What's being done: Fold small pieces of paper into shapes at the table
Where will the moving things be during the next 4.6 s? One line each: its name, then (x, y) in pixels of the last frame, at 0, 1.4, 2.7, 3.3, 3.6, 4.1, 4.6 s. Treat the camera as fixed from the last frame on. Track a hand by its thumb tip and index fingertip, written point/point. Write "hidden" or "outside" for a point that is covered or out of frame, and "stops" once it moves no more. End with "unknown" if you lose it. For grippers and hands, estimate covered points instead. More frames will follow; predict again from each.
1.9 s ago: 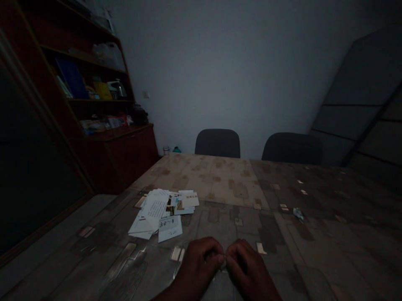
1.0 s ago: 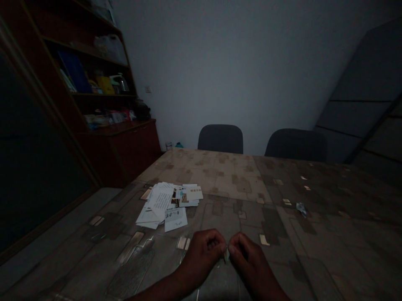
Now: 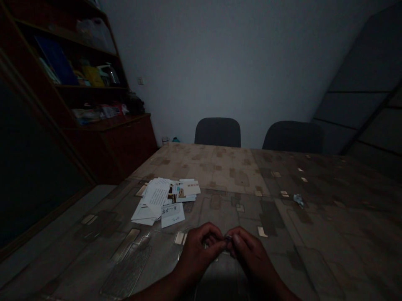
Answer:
right hand: (233, 233)/(228, 246) (230, 241)/(227, 236) (232, 244)/(229, 239) (233, 238)/(229, 234) (233, 237)/(226, 240) (229, 240)/(227, 237) (228, 244)/(227, 235)

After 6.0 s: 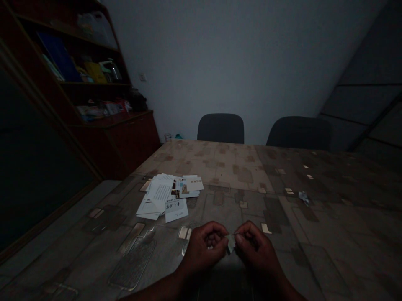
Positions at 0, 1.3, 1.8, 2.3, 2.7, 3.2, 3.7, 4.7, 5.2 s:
left hand: (229, 240)/(226, 240) (228, 232)/(222, 231) (229, 235)/(226, 238) (229, 228)/(221, 232) (228, 228)/(221, 233) (232, 232)/(223, 237) (228, 238)/(229, 228) (229, 245)/(229, 240) (226, 237)/(225, 236)
right hand: (235, 234)/(238, 242) (235, 239)/(235, 248) (231, 239)/(236, 251) (229, 247)/(229, 246) (228, 245)/(228, 245) (230, 242)/(231, 241) (231, 235)/(237, 242) (237, 243)/(232, 249) (236, 243)/(234, 246)

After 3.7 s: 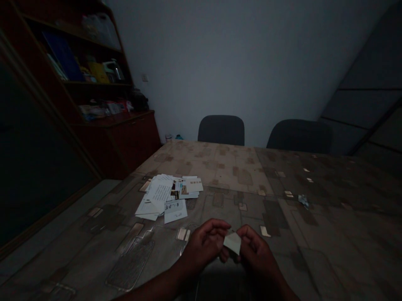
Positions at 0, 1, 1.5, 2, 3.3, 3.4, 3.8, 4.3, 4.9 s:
small green and white folded paper: (232, 243) (226, 244) (224, 241) (225, 244) (226, 247) (226, 249) (228, 248) (226, 251) (227, 242)
left hand: (226, 241)/(228, 230) (227, 247)/(227, 242) (225, 239)/(223, 239) (225, 246)/(226, 245) (226, 239)/(225, 247) (226, 244)/(224, 247) (225, 237)/(228, 250) (229, 242)/(224, 251) (229, 242)/(225, 242)
right hand: (230, 237)/(236, 245) (235, 245)/(231, 252) (235, 245)/(233, 248) (235, 251)/(231, 247) (233, 243)/(228, 242) (231, 245)/(228, 240) (235, 238)/(229, 238) (230, 248)/(224, 242) (229, 247)/(225, 241)

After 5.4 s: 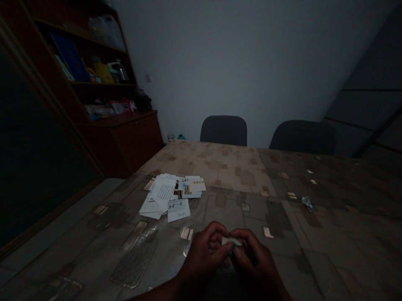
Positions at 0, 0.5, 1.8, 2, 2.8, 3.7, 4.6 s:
left hand: (234, 244)/(227, 239) (231, 246)/(228, 244) (235, 236)/(228, 243) (231, 233)/(226, 240) (233, 239)/(227, 235) stops
right hand: (233, 247)/(229, 239) (237, 245)/(232, 244) (238, 235)/(231, 242) (234, 238)/(231, 239) (233, 242)/(233, 242) stops

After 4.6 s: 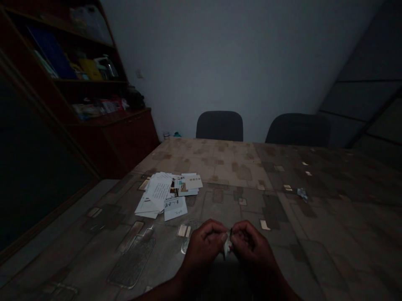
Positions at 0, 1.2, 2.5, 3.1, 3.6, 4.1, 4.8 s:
small green and white folded paper: (227, 244) (228, 242) (228, 237) (228, 233) (230, 235) stops
left hand: (229, 234)/(227, 238) (234, 246)/(229, 234) (227, 244)/(228, 224) (233, 241)/(226, 226) (233, 242)/(227, 232) (235, 240)/(228, 240) (233, 241)/(227, 234)

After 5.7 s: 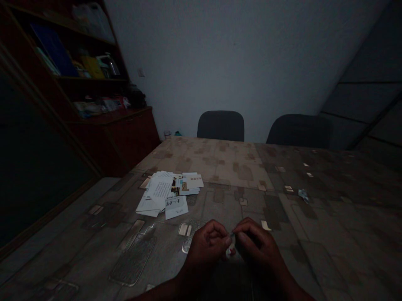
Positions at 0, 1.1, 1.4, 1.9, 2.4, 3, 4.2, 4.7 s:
small green and white folded paper: (231, 245) (232, 253) (232, 252) (232, 251) (233, 254) stops
left hand: (234, 238)/(225, 239) (238, 243)/(231, 246) (236, 242)/(230, 245) (234, 243)/(231, 241) (225, 254)/(230, 262) (229, 283)/(236, 272) unknown
right hand: (238, 235)/(234, 240) (238, 241)/(238, 246) (235, 237)/(233, 242) (234, 234)/(237, 242) (235, 240)/(238, 245) (236, 243)/(236, 242) (236, 238)/(236, 239) (236, 261)/(235, 253)

